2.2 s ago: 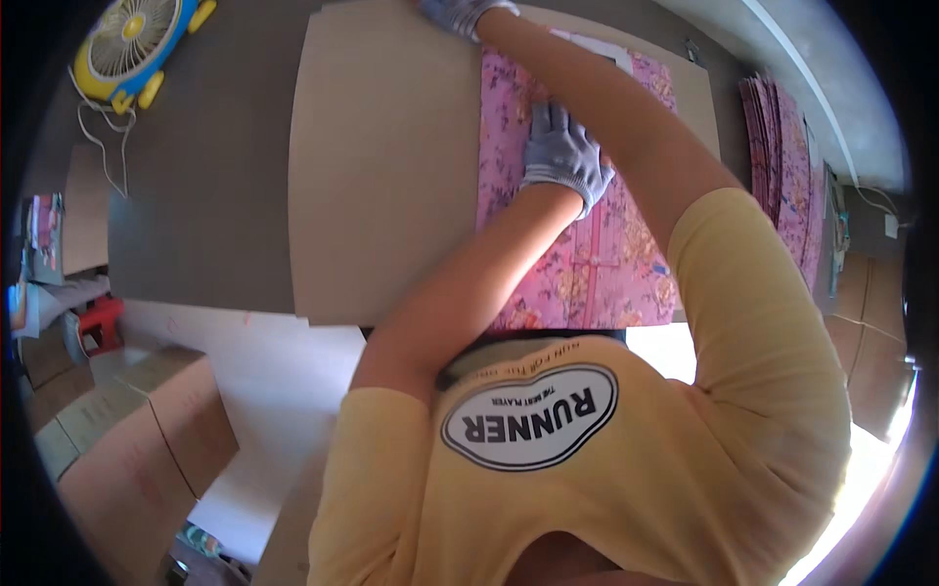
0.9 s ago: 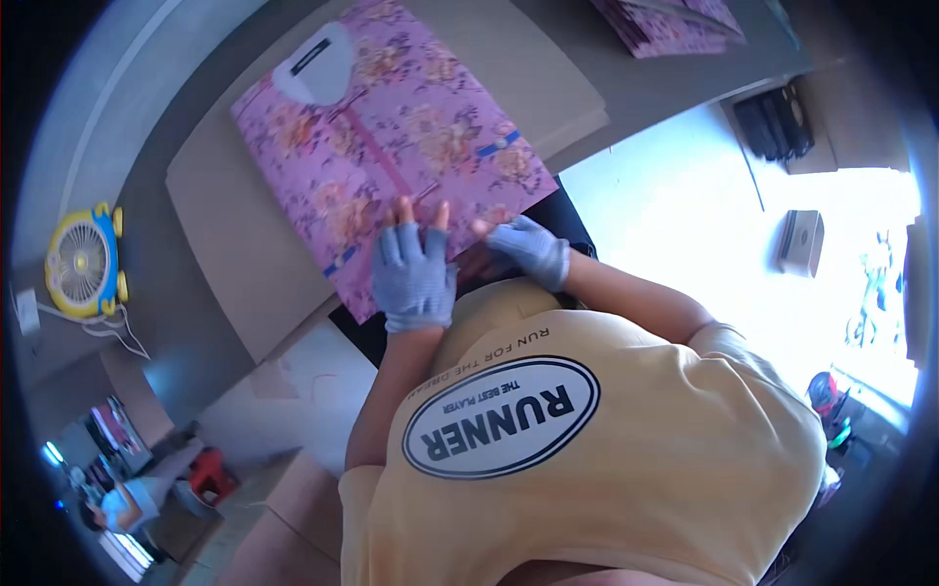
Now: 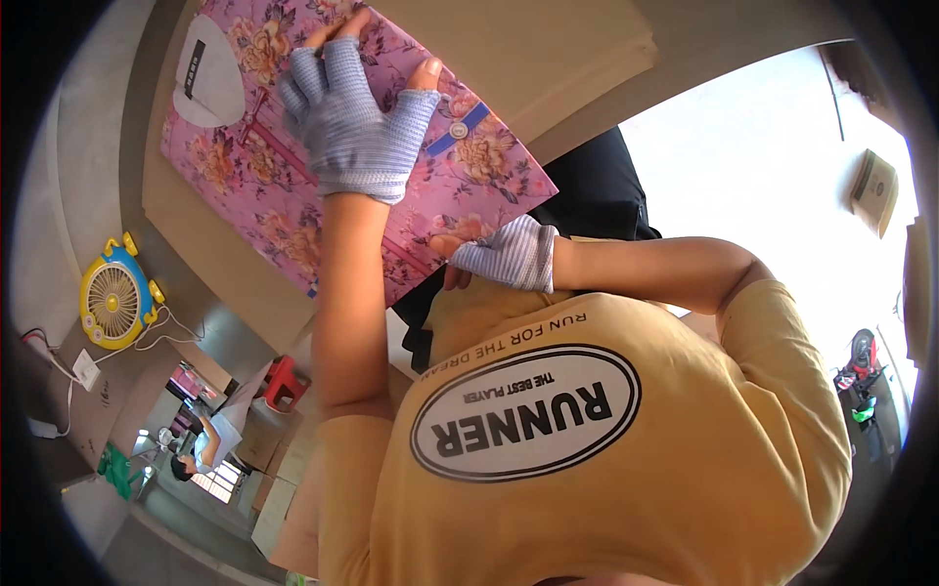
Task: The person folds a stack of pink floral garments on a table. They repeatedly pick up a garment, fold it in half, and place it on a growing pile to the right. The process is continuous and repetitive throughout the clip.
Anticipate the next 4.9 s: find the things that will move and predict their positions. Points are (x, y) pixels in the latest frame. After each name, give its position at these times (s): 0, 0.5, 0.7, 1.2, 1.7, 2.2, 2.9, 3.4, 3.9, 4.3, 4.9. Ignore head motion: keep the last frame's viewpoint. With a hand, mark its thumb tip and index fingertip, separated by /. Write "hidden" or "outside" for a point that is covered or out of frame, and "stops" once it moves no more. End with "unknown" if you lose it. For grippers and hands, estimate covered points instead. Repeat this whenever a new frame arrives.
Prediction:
pink floral paper garment: (345, 146) (343, 142) (340, 141) (354, 104) hidden hidden hidden hidden hidden hidden hidden
pink floral paper garment: (506, 66) (506, 66) (506, 66) (506, 66) (506, 66) (506, 66) (305, 101) (300, 98) (294, 106) (270, 175) (291, 151)
left hand: (443, 72)/(366, 13) (476, 103)/(378, 2) (481, 90)/outside outside (315, 179)/(261, 158) (422, 203)/(389, 162) (307, 224)/(283, 207) (274, 247)/(257, 233) (272, 254)/(245, 254) (195, 269)/(202, 273) (257, 72)/(217, 70)
right hand: (430, 246)/(450, 276) (431, 249)/(453, 276) (430, 238)/(451, 273) (453, 174)/(459, 191) unknown

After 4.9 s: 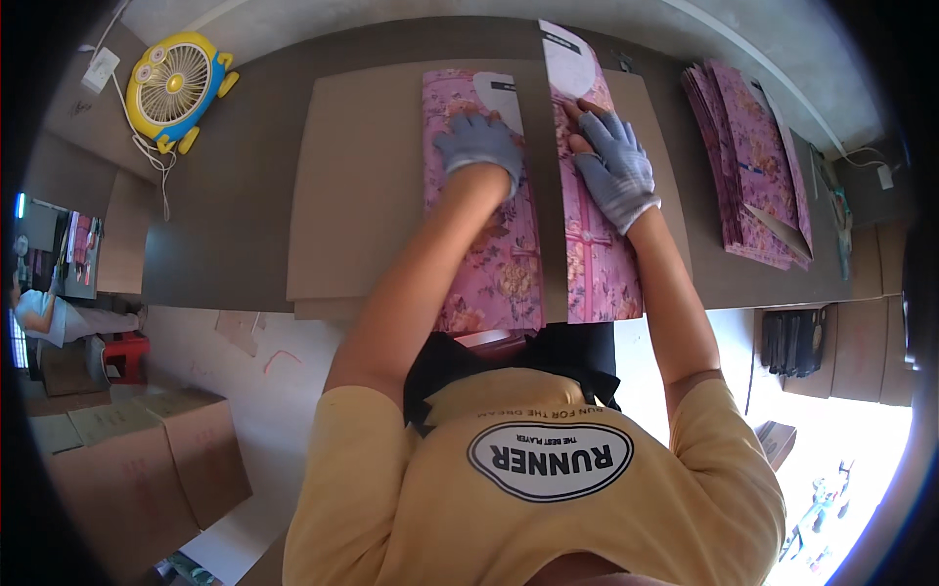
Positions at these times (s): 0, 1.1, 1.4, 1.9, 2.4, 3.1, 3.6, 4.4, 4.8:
pink floral paper garment: (531, 198) (515, 209) (519, 213) (521, 204) (526, 211) (520, 208) (530, 219) (523, 215) (522, 220)
left hand: (518, 142)/(494, 108) (511, 161)/(494, 128) (517, 164)/(508, 130) (526, 168)/(516, 134) (537, 180)/(517, 150) (554, 280)/(541, 238) (525, 275)/(531, 237) (609, 301)/(625, 265) (613, 315)/(633, 284)
right hand: (571, 143)/(574, 103) (540, 149)/(547, 124) (553, 62)/(569, 47) (578, 252)/(584, 226) (367, 83)/(367, 54) (510, 231)/(480, 187) (635, 314)/(634, 305) (609, 308)/(607, 296) (551, 158)/(540, 123)

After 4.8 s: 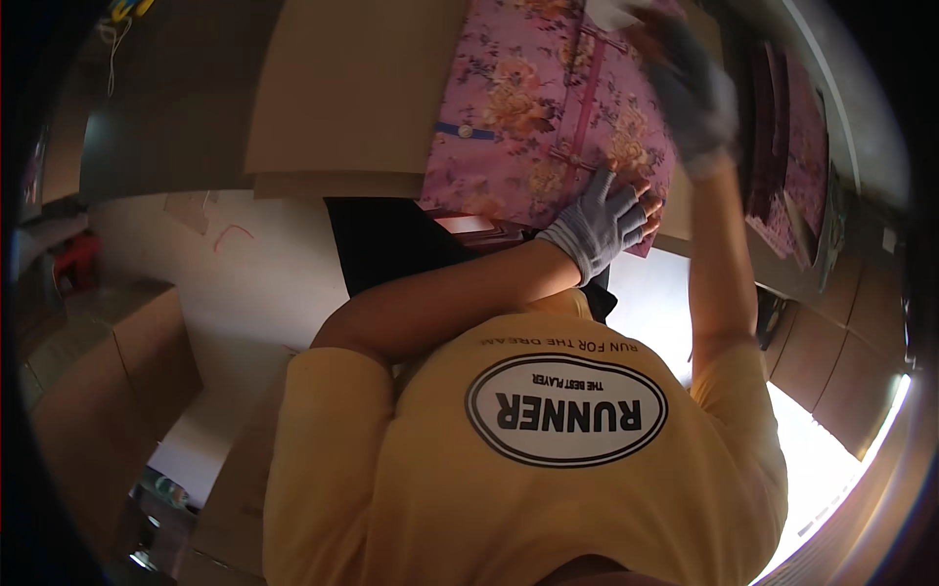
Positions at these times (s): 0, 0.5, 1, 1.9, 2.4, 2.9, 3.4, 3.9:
pink floral paper garment: (558, 110) (574, 89) (570, 91) (816, 163) stops
pink floral paper garment: (352, 88) (352, 88) (352, 88) (352, 88) (352, 88) (567, 58) (550, 59) (586, 78)
left hand: (626, 242)/(655, 218) (616, 248)/(644, 222) (560, 242)/(594, 185) (574, 274)/(613, 234) (542, 247)/(565, 196) (544, 236)/(558, 195) (318, 41)/(280, 39) outside
right hand: (627, 57)/(623, 16) (346, 232)/(301, 199) (632, 282)/(580, 292) (816, 234)/(815, 227) (767, 194)/(796, 202) (712, 136)/(718, 135) (731, 135)/(727, 136) (770, 106)/(747, 65)

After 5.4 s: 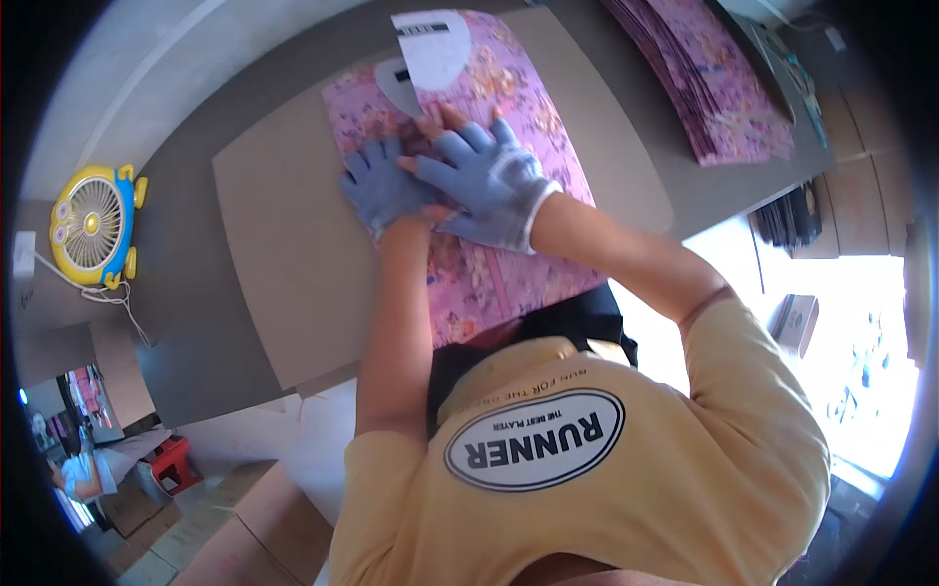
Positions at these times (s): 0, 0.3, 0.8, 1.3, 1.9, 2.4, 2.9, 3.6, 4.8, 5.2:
pink floral paper garment: (462, 183) (476, 196) (530, 214) (490, 242) (472, 241) (482, 231) (469, 244) (479, 250) (493, 223) (492, 236)
left hand: (418, 158)/(388, 126) (411, 155)/(380, 121) (412, 147)/(395, 117) (433, 120)/(400, 99) (435, 115)/(403, 93) (405, 102)/(386, 79) (424, 107)/(405, 85) (452, 115)/(425, 88) (463, 208)/(449, 134) (485, 238)/(466, 142)
right hand: (435, 213)/(409, 154) (459, 214)/(436, 141) (676, 148)/(671, 121) (683, 99)/(672, 86) (602, 34)/outside (444, 170)/(432, 121) (493, 289)/(472, 297) (532, 289)/(505, 295) (542, 301)/(515, 290) (544, 304)/(517, 286)

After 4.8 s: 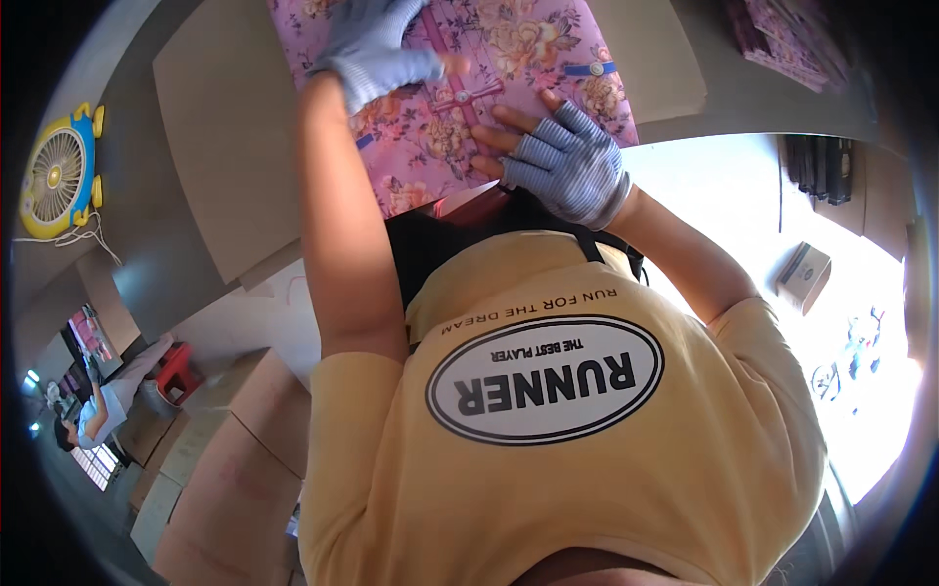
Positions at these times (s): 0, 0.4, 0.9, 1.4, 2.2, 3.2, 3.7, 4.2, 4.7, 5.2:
pink floral paper garment: (455, 66) (457, 83) (453, 71) (447, 26) (428, 18) (447, 75) (434, 36) (447, 16) (443, 46) (438, 47)
left hand: (432, 58)/outside (457, 91)/outside (454, 92)/outside (466, 161)/(432, 31) (486, 174)/(444, 37) (482, 124)/(452, 16) (442, 46)/outside outside outside outside
right hand: (526, 173)/(490, 156) (528, 177)/(493, 151) (539, 182)/(499, 160) (527, 171)/(504, 142) outside (547, 171)/(516, 122) (519, 183)/(502, 138) (527, 137)/(503, 92) outside (531, 65)/(514, 12)

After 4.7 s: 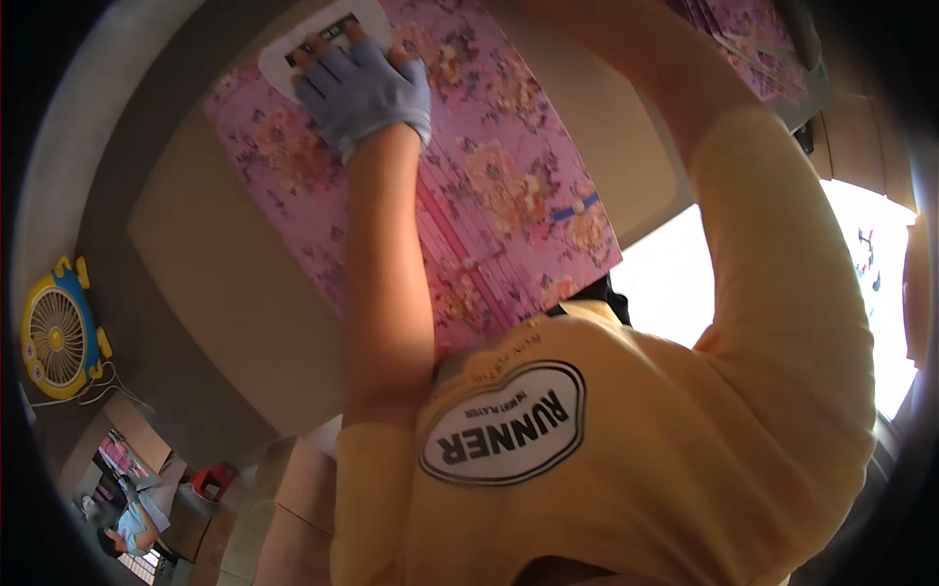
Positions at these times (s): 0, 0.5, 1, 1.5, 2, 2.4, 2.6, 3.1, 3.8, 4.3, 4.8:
pink floral paper garment: (418, 176) (410, 168) (425, 140) (461, 139) (442, 116) (429, 129) (419, 126) (430, 160) (412, 197) (441, 214) (633, 44)
left hand: (394, 51)/(343, 23) (375, 40)/(330, 15) (478, 56)/(423, 22) (523, 26)/(500, 7) (540, 63)/(500, 29) (584, 232)/(569, 194) (563, 262)/(537, 220) (550, 291)/(522, 234) (522, 286)/(497, 244) (424, 189)/(395, 142) (271, 245)/(233, 228)
right hand: outside (510, 195)/(485, 144) (480, 154)/(464, 133) (186, 122)/(161, 94) (340, 320)/(283, 327) (369, 442)/(319, 436) (356, 435)/(319, 429) (198, 68)/(179, 34) (511, 417)/(485, 396) (503, 298)/(495, 307) (642, 194)/(633, 170)

